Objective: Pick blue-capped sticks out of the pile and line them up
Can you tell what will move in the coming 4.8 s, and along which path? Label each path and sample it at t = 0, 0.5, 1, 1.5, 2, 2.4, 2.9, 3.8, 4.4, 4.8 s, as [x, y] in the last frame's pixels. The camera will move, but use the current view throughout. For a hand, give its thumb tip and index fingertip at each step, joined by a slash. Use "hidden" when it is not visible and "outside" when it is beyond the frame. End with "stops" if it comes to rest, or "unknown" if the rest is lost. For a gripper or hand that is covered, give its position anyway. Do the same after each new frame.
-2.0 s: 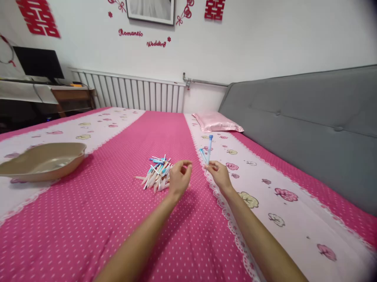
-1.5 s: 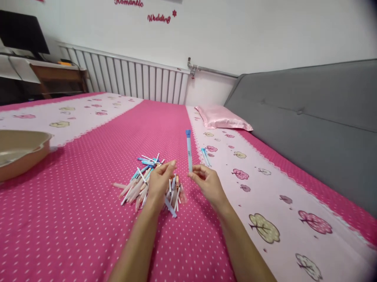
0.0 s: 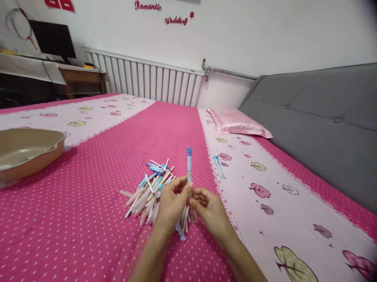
pale pen with dark blue cap: [190, 168] [189, 169] [182, 173] [172, 188] [171, 186] [217, 156] [228, 161] [222, 165] stops
left hand: [194, 183]/[193, 178] [194, 184]/[191, 180] [190, 180]/[186, 172] [160, 167]/[158, 162] [157, 167]/[152, 159] [156, 166]/[155, 167] [157, 168]/[154, 169] stops
right hand: [187, 197]/[187, 196] [187, 197]/[189, 192] [188, 198]/[188, 196] [186, 205]/[184, 201] [186, 203]/[185, 199] [221, 174]/[223, 173] [231, 173]/[232, 174] [227, 175]/[228, 176] stops

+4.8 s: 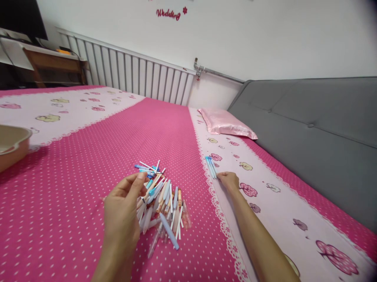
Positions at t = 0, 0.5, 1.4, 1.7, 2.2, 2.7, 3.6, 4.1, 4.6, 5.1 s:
pale pen with dark blue cap: [213, 166] [213, 166] [213, 167] [213, 166] [213, 167] [212, 168] [209, 174] stops
lavender pen barrel: [169, 231] [169, 231] [169, 231] [169, 231] [169, 231] [169, 231] [169, 231] [169, 231] [176, 243] [161, 182]
left hand: [150, 174]/[145, 176] [150, 174]/[145, 177] [149, 175]/[145, 176] [149, 174]/[145, 176] [150, 174]/[146, 176] [125, 173]/[124, 174] [120, 188]/[122, 183] [130, 190]/[131, 186] [134, 190]/[135, 186] [136, 187]/[138, 183]
right hand: [218, 174]/[218, 176] [217, 173]/[218, 176] [219, 174]/[218, 176] [218, 173]/[218, 176] [218, 172]/[218, 176] [211, 164]/[215, 162] [179, 193]/[180, 187] [182, 194]/[179, 189] [166, 226]/[167, 218] [170, 181]/[177, 177]

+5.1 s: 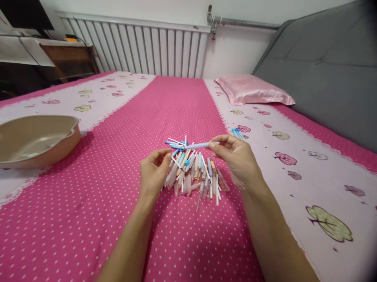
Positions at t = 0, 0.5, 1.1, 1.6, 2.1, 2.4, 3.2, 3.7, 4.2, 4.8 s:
lavender pen barrel: [199, 146] [180, 156] [173, 162] [170, 161] [171, 162] [173, 163] [188, 162] [195, 161] [193, 162] [158, 148]
white pen refill: hidden hidden hidden hidden hidden [201, 162] [213, 139] [214, 136] [204, 140] hidden
left hand: [173, 154]/[173, 151] [174, 150]/[177, 151] [174, 150]/[174, 153] [174, 150]/[172, 154] [175, 151]/[173, 155] [177, 152]/[175, 156] [192, 162]/[191, 165] [198, 168]/[196, 168] [196, 166]/[195, 167] [162, 150]/[165, 152]
right hand: [208, 144]/[212, 142] [182, 164]/[188, 160] [206, 167]/[203, 159] [205, 168]/[200, 157] [201, 167]/[200, 157] [200, 167]/[201, 155] [213, 139]/[220, 122] [215, 137]/[225, 117] [203, 143]/[212, 123] [195, 151]/[194, 129]

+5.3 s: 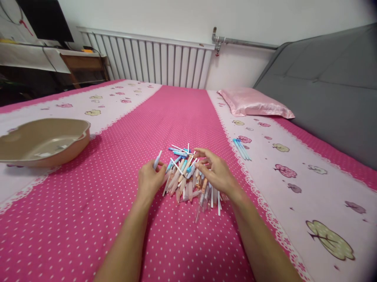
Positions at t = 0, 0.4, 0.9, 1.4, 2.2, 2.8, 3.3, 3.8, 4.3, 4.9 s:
lavender pen barrel: [157, 162] [163, 167] [165, 166] [169, 163] [171, 161] [186, 165] [188, 165] [188, 165] [188, 167] [191, 169]
light blue capped pen top: hidden hidden hidden [186, 166] [201, 155] [207, 151] [205, 152] [201, 154] stops
left hand: [164, 166]/[163, 168] [166, 169]/[165, 178] [170, 172]/[168, 175] [174, 166]/[173, 170] [179, 163]/[177, 158] [190, 167]/[192, 169] [191, 169]/[193, 170] [192, 169]/[194, 172] [193, 169]/[195, 174] [196, 169]/[199, 177]
right hand: [197, 164]/[193, 150] [196, 165]/[192, 151] [196, 166]/[190, 153] [193, 168]/[186, 155] [198, 155]/[197, 157] [207, 150]/[205, 153] [202, 152]/[200, 153] [198, 154]/[196, 158] [195, 158]/[195, 159] [197, 161]/[191, 157]

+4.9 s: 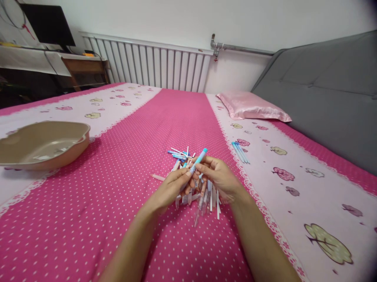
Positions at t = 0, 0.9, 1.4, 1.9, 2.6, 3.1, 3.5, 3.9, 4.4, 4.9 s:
lavender pen barrel: [191, 172] [186, 189] [188, 186] [187, 188] [187, 190] [187, 191] stops
left hand: [196, 173]/[198, 181] [195, 174]/[202, 182] [201, 176]/[199, 181] [198, 176]/[199, 184] [197, 176]/[201, 185] [199, 178]/[200, 185] [196, 176]/[202, 185] stops
right hand: [196, 165]/[191, 160] [196, 168]/[191, 161] [197, 167]/[194, 167] [196, 167]/[193, 171] [197, 168]/[189, 167] [196, 169]/[192, 170] [197, 169]/[194, 174] [197, 169]/[195, 173] [197, 167]/[193, 164] [197, 170]/[192, 159]

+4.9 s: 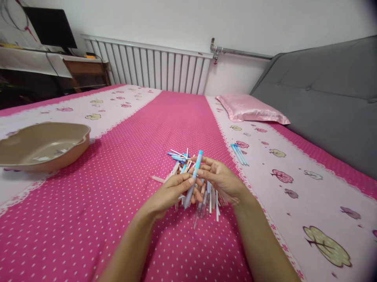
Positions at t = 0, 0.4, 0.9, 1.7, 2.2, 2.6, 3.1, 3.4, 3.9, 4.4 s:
lavender pen barrel: [189, 194] [189, 195] [189, 194] [188, 194] [190, 192] [191, 188] [190, 191] [190, 192] [166, 176] [165, 177]
light blue capped pen top: [199, 161] [200, 161] [199, 161] [199, 161] [199, 163] [200, 161] [201, 161] [201, 161] [165, 151] [164, 152]
left hand: [198, 179]/[203, 189] [199, 179]/[203, 190] [198, 179]/[204, 188] [199, 180]/[204, 189] [204, 182]/[199, 186] [205, 180]/[198, 182] [204, 178]/[205, 185] [204, 179]/[205, 187] [173, 162]/[171, 164] [169, 164]/[170, 165]
right hand: [197, 172]/[192, 161] [195, 171]/[192, 162] [197, 171]/[192, 159] [196, 173]/[190, 159] [193, 173]/[189, 162] [195, 171]/[192, 161] [196, 171]/[191, 160] [195, 172]/[192, 162] [196, 165]/[192, 157] [180, 182]/[176, 173]

